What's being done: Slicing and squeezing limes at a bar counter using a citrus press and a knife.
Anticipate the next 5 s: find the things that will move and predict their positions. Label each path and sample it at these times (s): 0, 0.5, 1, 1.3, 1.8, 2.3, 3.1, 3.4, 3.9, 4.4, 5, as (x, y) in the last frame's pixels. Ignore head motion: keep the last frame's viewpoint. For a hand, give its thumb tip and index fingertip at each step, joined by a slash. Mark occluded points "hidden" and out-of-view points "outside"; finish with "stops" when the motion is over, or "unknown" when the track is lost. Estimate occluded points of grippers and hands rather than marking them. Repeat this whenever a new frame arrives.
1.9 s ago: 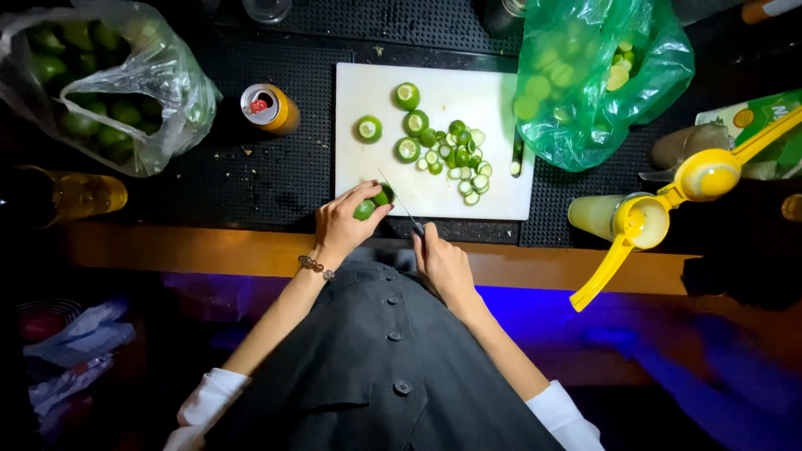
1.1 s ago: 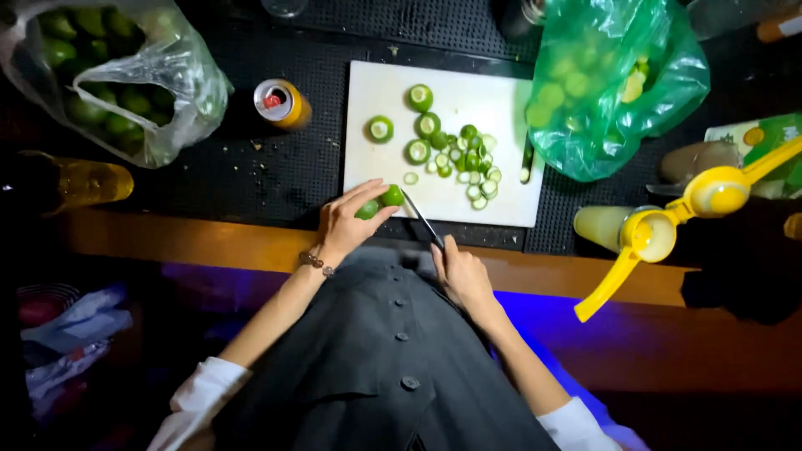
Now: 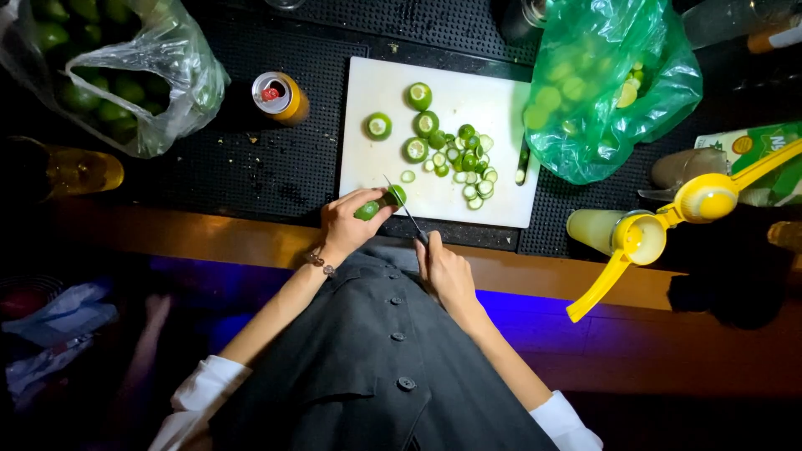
black-handled knife: (411, 218) (412, 214) (411, 222) (406, 213) (406, 217) (403, 215) (420, 234) (421, 235) (426, 198) (403, 212) (415, 220)
green lime, later a half: (395, 195) (390, 193) (380, 192) (380, 190) (365, 178) (365, 175) (398, 138) stops
lime half: hidden hidden hidden (408, 190) (408, 190) (408, 190) (408, 187) (409, 182) (365, 172) (371, 171) (366, 180)
green lime, later a half: (367, 209) (367, 209) (362, 209) (362, 201) (349, 186) (348, 183) hidden hidden hidden hidden hidden
left hand: (389, 207)/(381, 192) (389, 207)/(381, 192) (389, 203)/(380, 188) (389, 200)/(378, 184) (367, 196)/(363, 171) (366, 190)/(363, 165) (410, 178)/(407, 167) (414, 190)/(395, 181) (354, 185)/(344, 161) (364, 184)/(365, 159) (371, 185)/(358, 169)
right hand: (418, 245)/(432, 247) (419, 241)/(435, 240) (415, 239)/(429, 239) (412, 239)/(426, 238) (413, 235)/(428, 240) (410, 232)/(426, 241) (429, 257)/(444, 264) (429, 255)/(444, 263) (431, 222)/(445, 230) (409, 227)/(426, 236) (428, 245)/(443, 253)

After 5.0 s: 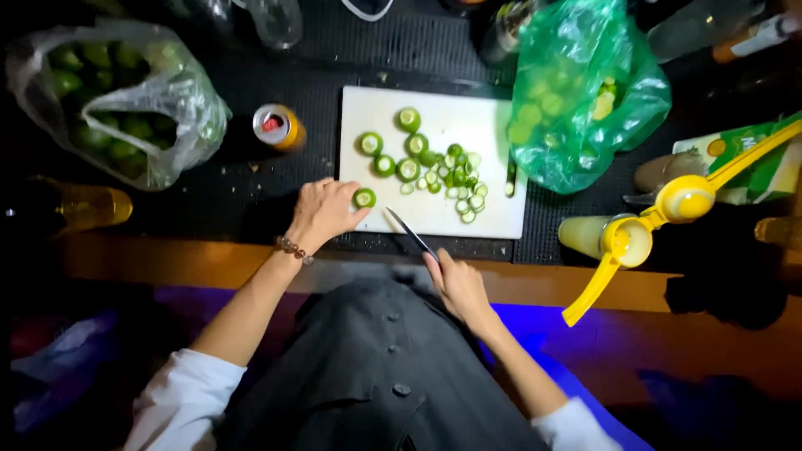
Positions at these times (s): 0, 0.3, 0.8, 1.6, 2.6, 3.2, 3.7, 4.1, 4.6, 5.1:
black-handled knife: (414, 234) (429, 235) (407, 193) (409, 226) (407, 208) (395, 214) stops
lime half: (363, 198) (394, 150) (396, 127) stops
green lime, later a half: hidden (367, 157) (354, 179) (367, 190) (368, 201) (368, 200) (370, 193) (368, 193) stops
left hand: (369, 203)/(356, 189) (397, 171)/(386, 152) (351, 171)/(363, 158) (372, 201)/(364, 190) (375, 211)/(366, 194) (370, 208)/(363, 200) (370, 207)/(363, 199) (366, 207)/(362, 195) stops
right hand: (428, 257)/(443, 264) (439, 261)/(449, 269) (415, 211)/(427, 219) (407, 236)/(424, 240) (416, 233)/(425, 239) (404, 236)/(418, 241) (405, 234)/(421, 236) (403, 237)/(419, 242) (396, 234)/(414, 238) (395, 230)/(412, 229)

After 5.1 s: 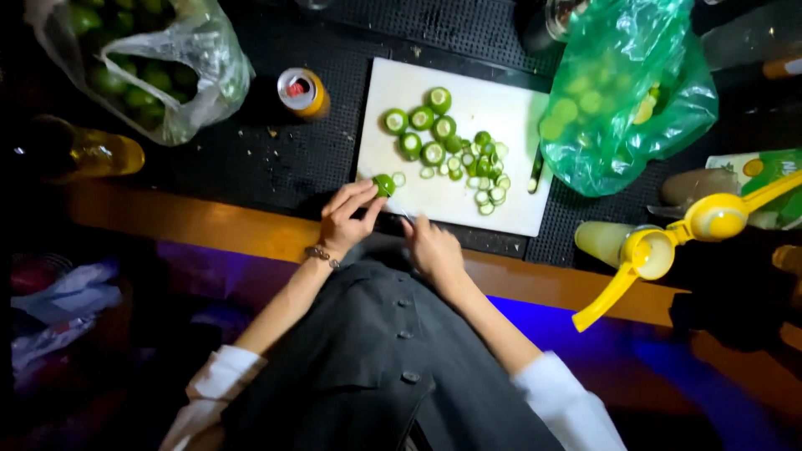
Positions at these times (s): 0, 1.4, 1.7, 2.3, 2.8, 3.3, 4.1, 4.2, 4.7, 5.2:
black-handled knife: (405, 217) (428, 236) (445, 233) (450, 223) (413, 213) (440, 232) (435, 230) (434, 230) (422, 227) (423, 209)
green lime, later a half: (383, 185) (375, 167) (385, 162) (407, 151) stops
lime half: hidden (416, 184) (416, 184) (399, 181) (386, 174) (386, 183) (422, 131) stops
left hand: (379, 197)/(375, 189) (379, 183)/(370, 161) (422, 167)/(403, 140) (408, 187)/(399, 172) (385, 189)/(380, 167) (386, 185)/(378, 168) (340, 111)/(332, 91) (203, 78)/(189, 61) (128, 95)/(102, 75) (380, 207)/(365, 178)
right hand: (406, 227)/(422, 227) (436, 261)/(449, 269) (449, 261)/(458, 270) (448, 257)/(455, 252) (419, 233)/(433, 240) (445, 258)/(449, 274) (441, 257)/(447, 269) (440, 256)/(447, 268) (431, 252)/(444, 264) (426, 235)/(435, 242)

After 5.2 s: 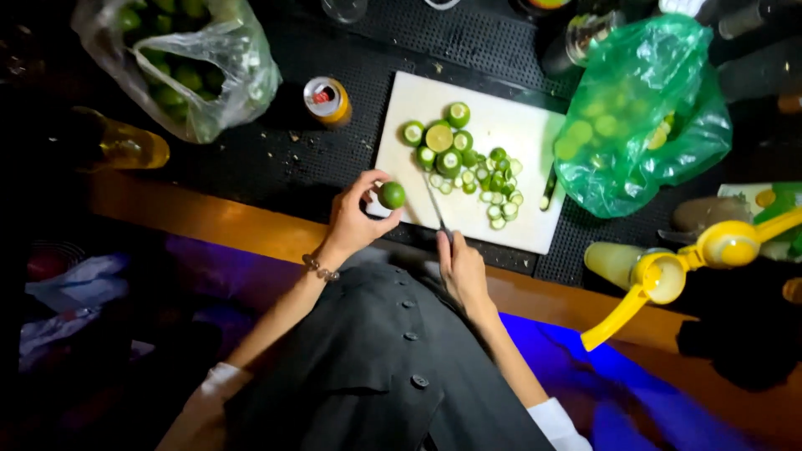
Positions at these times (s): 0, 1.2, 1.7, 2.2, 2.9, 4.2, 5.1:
black-handled knife: (437, 213) (430, 213) (418, 215) (419, 223) (430, 215) (423, 218) (417, 206)
green lime, later a half: (391, 194) (408, 200) (411, 200) (403, 200) (398, 214) (415, 189) (405, 180)
left hand: (398, 207)/(385, 177) (379, 184)/(398, 182) (404, 214)/(396, 199) (403, 213)/(396, 204) (400, 223)/(395, 201) (409, 207)/(403, 191) (404, 199)/(399, 188)
right hand: (439, 238)/(447, 246) (437, 239)/(440, 247) (424, 241)/(435, 246) (425, 247)/(441, 255) (438, 237)/(450, 247) (428, 241)/(442, 249) (419, 228)/(435, 239)

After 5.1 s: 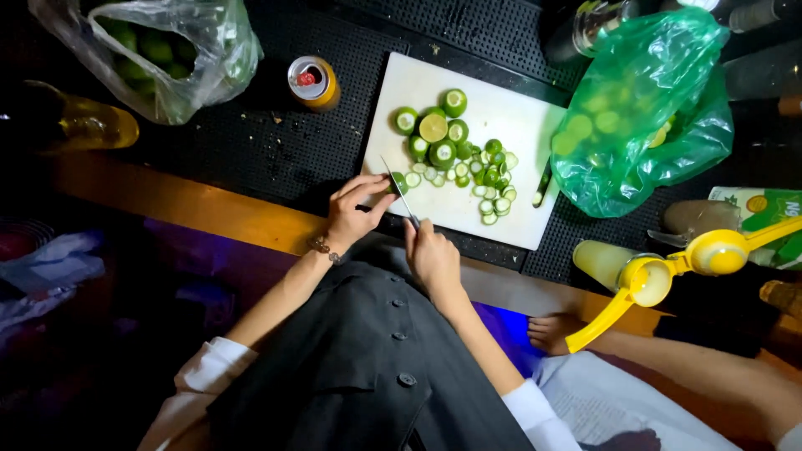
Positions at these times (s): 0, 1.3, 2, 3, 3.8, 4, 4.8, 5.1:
black-handled knife: (405, 200) (424, 227) (420, 242) (428, 227) (437, 232) (436, 235) (410, 220) (410, 226)
green lime, later a half: (396, 183) (390, 182) (408, 194) (382, 153) stops
lime half: hidden (436, 199) (436, 199) hidden (332, 208) (315, 204) (376, 193) (374, 188)
left hand: (392, 194)/(387, 183) (393, 197)/(387, 174) (404, 208)/(404, 184) (393, 206)/(396, 189) (344, 196)/(330, 169) (322, 201)/(318, 173) (372, 204)/(368, 178) (373, 202)/(370, 177)
right hand: (407, 224)/(423, 235) (425, 252)/(436, 261) (422, 265)/(434, 273) (428, 249)/(437, 264) (443, 257)/(456, 270) (444, 258)/(456, 270) (417, 240)/(430, 248) (419, 243)/(435, 252)

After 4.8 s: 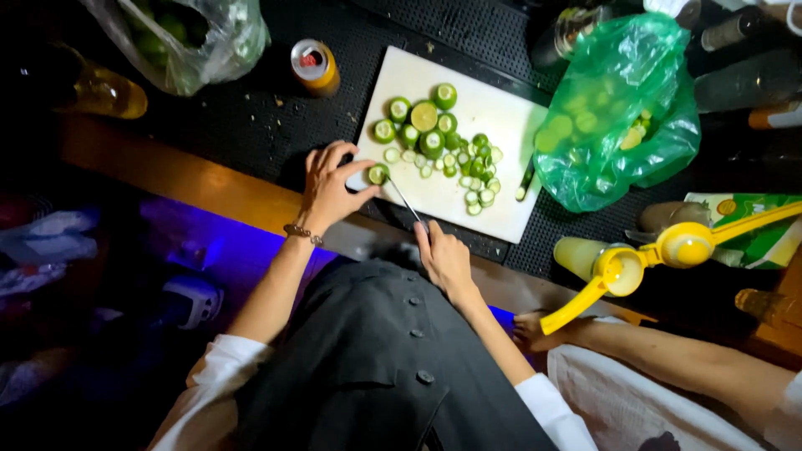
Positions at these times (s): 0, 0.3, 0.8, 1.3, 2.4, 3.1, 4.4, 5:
black-handled knife: (410, 208) (410, 214) (492, 197) (510, 152) stops
yellow citrus press: (650, 254) (650, 254) (650, 254) (670, 246) (677, 274) (637, 294) (433, 181) (431, 185)
glass of lime juice: (578, 257) (578, 257) (578, 257) (578, 257) (578, 257) (588, 264) (405, 194) (414, 189)
lime half: (377, 174) (376, 169) (372, 171) (545, 234) (585, 272) hidden hidden hidden
left hand: (373, 189)/(371, 164) (375, 187)/(373, 162) (376, 186)/(366, 169) (531, 253)/(536, 221) (548, 264)/(540, 303) (573, 283)/(568, 258) (430, 214)/(410, 158) (455, 231)/(461, 239)
right hand: (416, 228)/(429, 237) (418, 231)/(434, 242) (473, 216)/(489, 218) (543, 298)/(550, 292) (769, 328)/(728, 272) (582, 339)/(546, 316) (455, 242)/(462, 260) (446, 251)/(456, 249)

